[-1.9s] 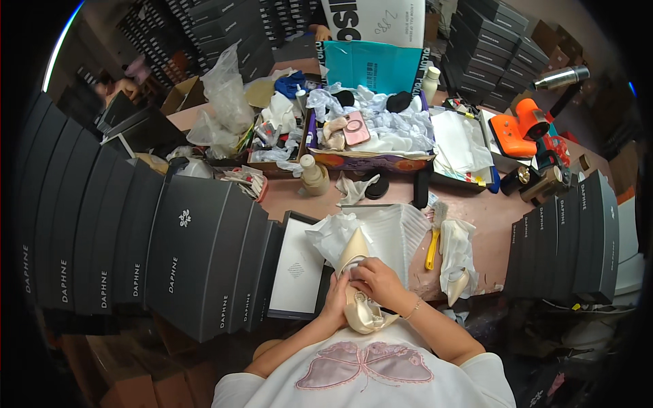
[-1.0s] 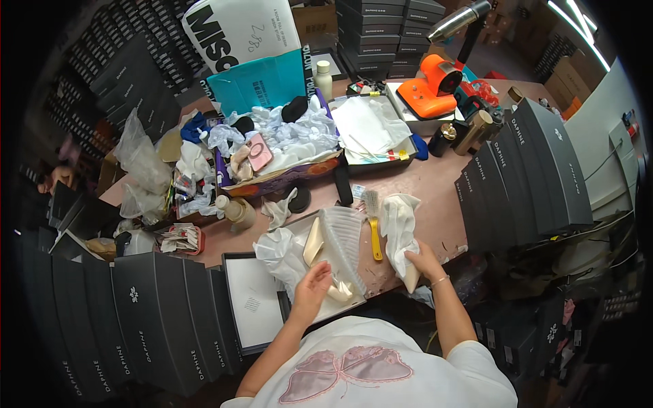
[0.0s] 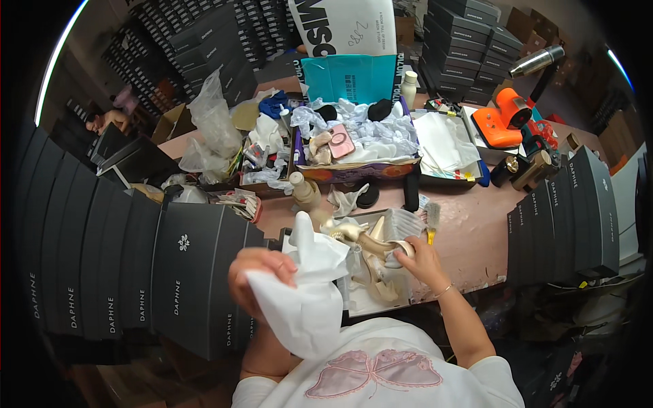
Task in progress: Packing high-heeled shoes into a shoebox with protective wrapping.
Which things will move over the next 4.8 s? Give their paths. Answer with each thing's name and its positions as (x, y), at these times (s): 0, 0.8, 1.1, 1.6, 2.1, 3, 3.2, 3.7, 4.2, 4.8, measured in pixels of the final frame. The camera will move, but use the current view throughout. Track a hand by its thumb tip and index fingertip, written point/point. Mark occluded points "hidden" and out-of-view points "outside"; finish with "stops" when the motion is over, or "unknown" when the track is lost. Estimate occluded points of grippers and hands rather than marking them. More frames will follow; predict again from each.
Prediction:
cream satin high-heeled shoe: (369, 242) (348, 297) (353, 300) (353, 300) (350, 294) (359, 303) (359, 293) (398, 288) (389, 296) (372, 292)
white translucent shoe bag: (304, 291) (296, 261) stops
crumpled white tissue wad: hidden (339, 274) (345, 286) (382, 259) (382, 259) (382, 259) (382, 259) hidden hidden hidden
white teardrop-shaped toe insert: hidden hidden hidden hidden hidden (422, 240) (422, 240) (415, 241) (386, 276) (364, 270)
left hand: (233, 277)/(268, 272) (319, 273)/(349, 268) (325, 284)/(349, 279) (327, 281)/(353, 277) (320, 280)/(346, 274) (344, 259)/(346, 253) (351, 250)/(349, 244) (378, 274)/(404, 276) (363, 269)/(385, 268) (364, 279)/(375, 278)
right hand: (397, 255)/(405, 243) (344, 289)/(347, 273) (344, 297)/(345, 279) (352, 291)/(348, 283) (333, 301)/(339, 289) (344, 322)/(337, 291) (336, 291)/(338, 270) (413, 245)/(419, 236) (403, 291)/(401, 282) (365, 283)/(366, 267)

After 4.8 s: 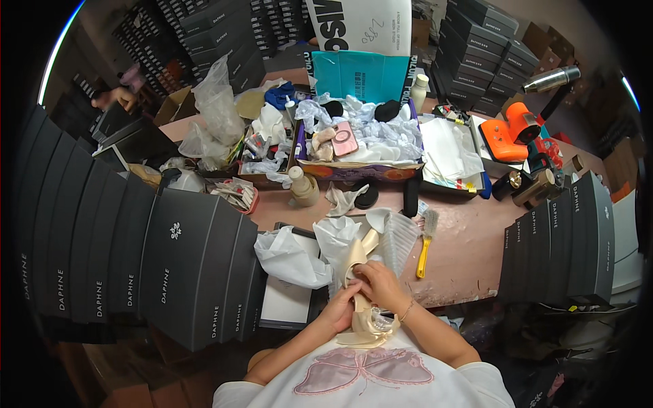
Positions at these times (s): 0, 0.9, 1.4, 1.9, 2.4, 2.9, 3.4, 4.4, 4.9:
cream satin high-heeled shoe: (369, 242) (369, 242) (369, 242) (369, 242) (369, 242) (369, 242) (363, 259) (388, 253) (357, 283)
cream satin high-heeled shoe: (362, 296) (363, 296) (344, 298) (340, 292) (376, 308) (439, 296) (447, 274) (467, 251) (400, 277)
crumpled white tissue wad: hidden hidden hidden (365, 272) (376, 290) (442, 275) (454, 262) hidden hidden
translucent plastic toe shaper: (379, 219) (354, 285) (338, 277) (333, 268) hidden hidden hidden hidden hidden
left hand: (356, 282)/(367, 281) (344, 274)/(362, 272) (332, 286)/(354, 290) (324, 274)/(350, 280) (359, 293)/(380, 294) (417, 293)/(411, 283) (355, 278)/(352, 261) (396, 275)/(398, 268) (364, 308)/(368, 300)
right hand: (356, 285)/(358, 270) (358, 290)/(357, 284) (371, 281)/(369, 262) (366, 284)/(365, 267) (376, 301)/(379, 288) (442, 277)/(452, 251) (466, 290)/(469, 273) (454, 283)/(452, 275) (395, 314)/(391, 305)

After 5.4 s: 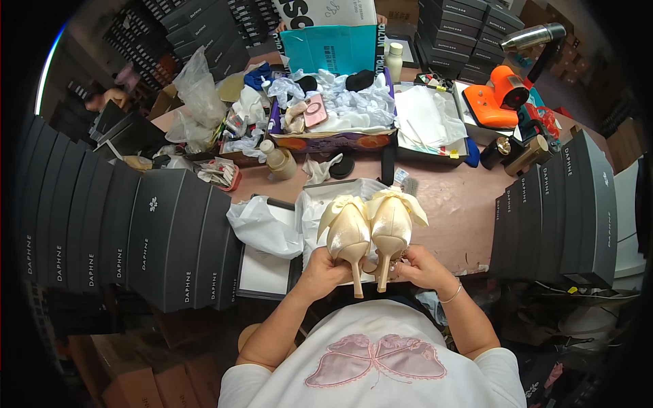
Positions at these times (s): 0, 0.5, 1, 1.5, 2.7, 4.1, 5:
cream satin high-heeled shoe: (391, 231) (393, 224) (348, 248) (315, 275) (341, 283) (371, 302) (372, 307)
left hand: (360, 263)/(363, 258) (365, 247)/(370, 250) (348, 246)/(355, 225) (348, 283)/(328, 255) (295, 252)/(302, 231) (377, 327)/(371, 318) (381, 331)/(373, 320)
right hand: (389, 267)/(384, 261) (399, 253)/(394, 254) (363, 249)/(349, 253) (369, 281)/(367, 271) (380, 289)/(381, 275) (385, 332)/(379, 311) (384, 321)/(384, 311)

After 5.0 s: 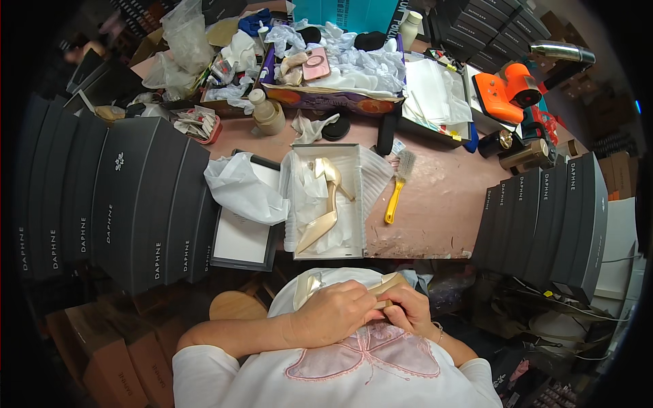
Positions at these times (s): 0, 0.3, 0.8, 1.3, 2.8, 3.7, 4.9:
cream satin high-heeled shoe: (328, 204) (328, 204) (328, 204) (328, 204) (392, 250) (345, 239) (329, 199)
cream satin high-heeled shoe: (367, 292) (370, 292) (363, 265) (337, 265) (428, 252) stops
white translucent shoe bag: (244, 190) (244, 190) (244, 190) (244, 190) (248, 163) (291, 214) (319, 186)
left hand: (377, 319)/(368, 306) (379, 317)/(370, 305) (370, 301)/(363, 290) (369, 301)/(361, 290) (258, 161)/(255, 154) (283, 208)/(281, 202) (343, 255)/(343, 246)
right hand: (381, 309)/(380, 298) (383, 303)/(381, 295) (382, 303)/(381, 281) (366, 298)/(370, 249) (431, 308)/(421, 247) (410, 253)/(369, 249) (329, 244)/(336, 214)

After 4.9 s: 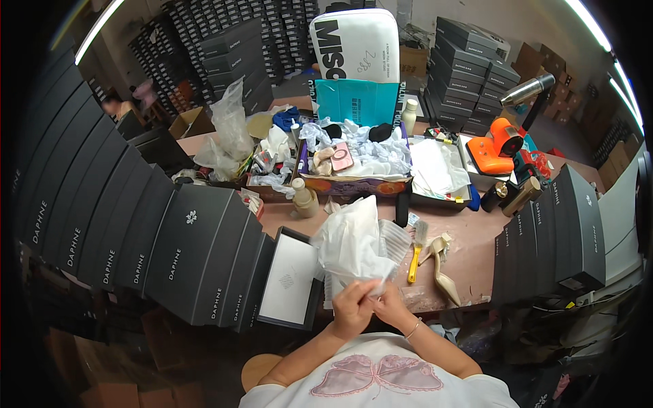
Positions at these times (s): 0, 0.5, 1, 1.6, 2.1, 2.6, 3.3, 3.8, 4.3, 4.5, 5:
cream satin high-heeled shoe: (361, 260) (359, 282) (344, 284) (437, 289) (374, 260) (367, 248) stops
cream satin high-heeled shoe: (441, 270) (441, 270) (441, 270) (441, 270) (441, 270) (441, 270) (447, 249) (439, 275) (418, 300) (374, 299) (387, 292)
white translucent shoe bag: (355, 247) (367, 274) (346, 278) (442, 283) (362, 261) (367, 248) stops
white translucent shoe bag: (352, 253) (352, 253) (352, 253) (352, 253) (310, 216) (318, 258) (326, 263) (331, 268) (333, 256) (333, 249) (342, 259)
left hand: (377, 295)/(376, 287) (343, 280)/(346, 277) (286, 292)/(295, 280) (397, 323)/(397, 288) (308, 240)/(314, 231) (332, 294)/(309, 276) (332, 276)/(329, 273) (336, 283)/(333, 278) (333, 250)/(331, 246) (353, 278)/(354, 271) (368, 289)/(368, 279)
right hand: (363, 296)/(367, 273) (392, 280)/(392, 254) (349, 251)/(336, 243) (445, 284)/(437, 275) (358, 276)/(362, 273) (346, 276)/(342, 275) (442, 281)/(446, 271) (471, 281)/(471, 273) (462, 307)/(445, 298) (417, 292)/(397, 289) (428, 287)/(403, 283)

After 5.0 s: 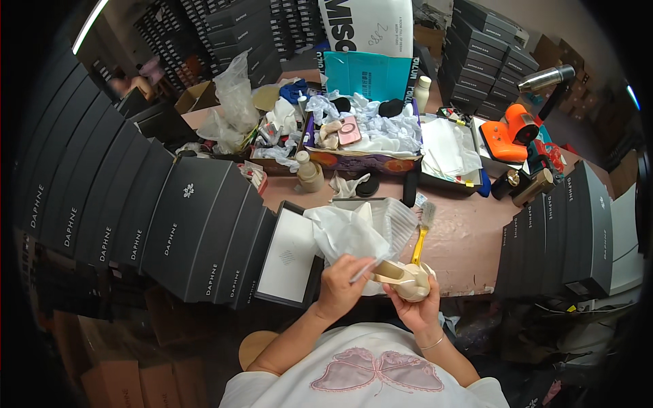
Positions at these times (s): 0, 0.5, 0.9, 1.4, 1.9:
cream satin high-heeled shoe: (391, 273) (428, 256) (430, 264) (420, 272) (402, 273)
white translucent shoe bag: (345, 236) (426, 247) (415, 253) (391, 255) (370, 258)
left hand: (369, 270)/(371, 259) (444, 308)/(458, 294) (373, 237)/(379, 239) (402, 286)/(385, 241) (376, 263)/(384, 246)
right hand: (433, 272)/(407, 265) (446, 281)/(438, 267) (461, 275)/(445, 261) (460, 269)/(433, 263) (454, 276)/(434, 268)

